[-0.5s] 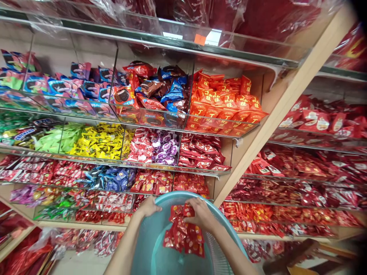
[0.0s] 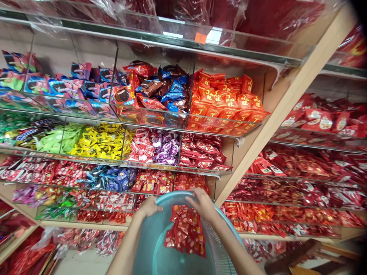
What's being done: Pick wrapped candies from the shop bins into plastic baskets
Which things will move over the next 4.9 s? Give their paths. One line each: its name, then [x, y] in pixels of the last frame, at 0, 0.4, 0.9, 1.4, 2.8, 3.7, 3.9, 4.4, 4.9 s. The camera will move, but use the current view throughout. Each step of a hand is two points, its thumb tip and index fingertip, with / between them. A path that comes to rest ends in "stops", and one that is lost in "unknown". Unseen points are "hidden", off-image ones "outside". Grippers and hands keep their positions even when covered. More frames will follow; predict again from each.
handful of red wrapped candies: hidden hidden hidden [200, 180] [184, 205] hidden hidden hidden hidden
handful of red wrapped candies: hidden hidden hidden hidden hidden hidden hidden [191, 184] [173, 231]
right hand: [189, 198]/[189, 192] [190, 184]/[199, 179] [190, 186]/[193, 177] [197, 181]/[202, 171] [188, 213]/[179, 197] [176, 184]/[187, 181] [180, 187]/[187, 182] [188, 178]/[193, 183] [175, 226]/[171, 230]

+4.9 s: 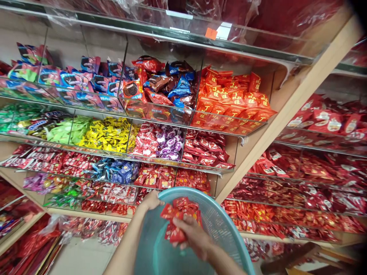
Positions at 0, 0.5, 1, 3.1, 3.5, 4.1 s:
handful of red wrapped candies: [174, 223] [158, 242] [158, 230] [159, 229] [163, 226] [167, 220]
right hand: [176, 218]/[172, 222] [162, 236]/[157, 245] [160, 226]/[159, 229] [155, 228]/[154, 232] [162, 225]/[159, 231] [158, 220]/[155, 233]

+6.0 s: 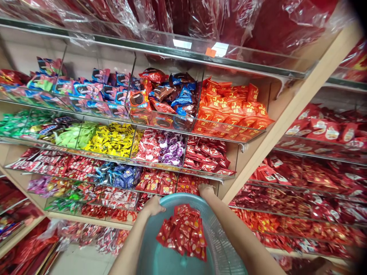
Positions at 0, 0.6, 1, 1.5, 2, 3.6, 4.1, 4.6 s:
teal plastic basket: [189, 241] [191, 247] stops
handful of red wrapped candies: hidden [197, 190] [179, 214] [164, 226] [163, 221] hidden hidden hidden

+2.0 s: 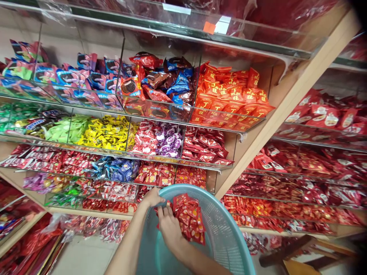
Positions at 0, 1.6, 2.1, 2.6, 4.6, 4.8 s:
right hand: [164, 219]/[160, 208] [170, 204]/[171, 196] [181, 197]/[180, 195] [174, 206]/[171, 203] unknown

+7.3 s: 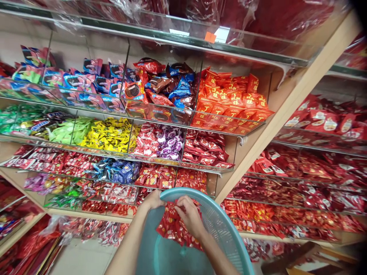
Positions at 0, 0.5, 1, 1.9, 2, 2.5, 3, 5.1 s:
handful of red wrapped candies: hidden hidden hidden hidden hidden [189, 177] [190, 195] hidden
right hand: [178, 208]/[177, 210] [176, 214]/[172, 216] [177, 204]/[174, 202] unknown

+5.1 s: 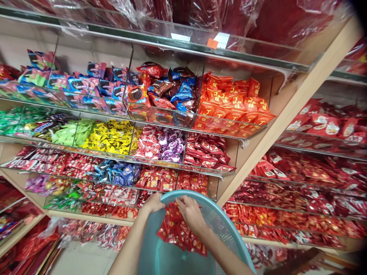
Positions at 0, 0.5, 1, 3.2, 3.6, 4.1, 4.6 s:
teal plastic basket: [191, 240] [190, 241] [188, 230] [190, 230] [190, 231] [191, 233] [191, 234]
right hand: [179, 207]/[175, 201] [197, 183]/[196, 181] [193, 169]/[196, 164] [191, 179]/[200, 180] [188, 190]/[200, 178] [197, 191]/[199, 180] [202, 172]/[199, 176]

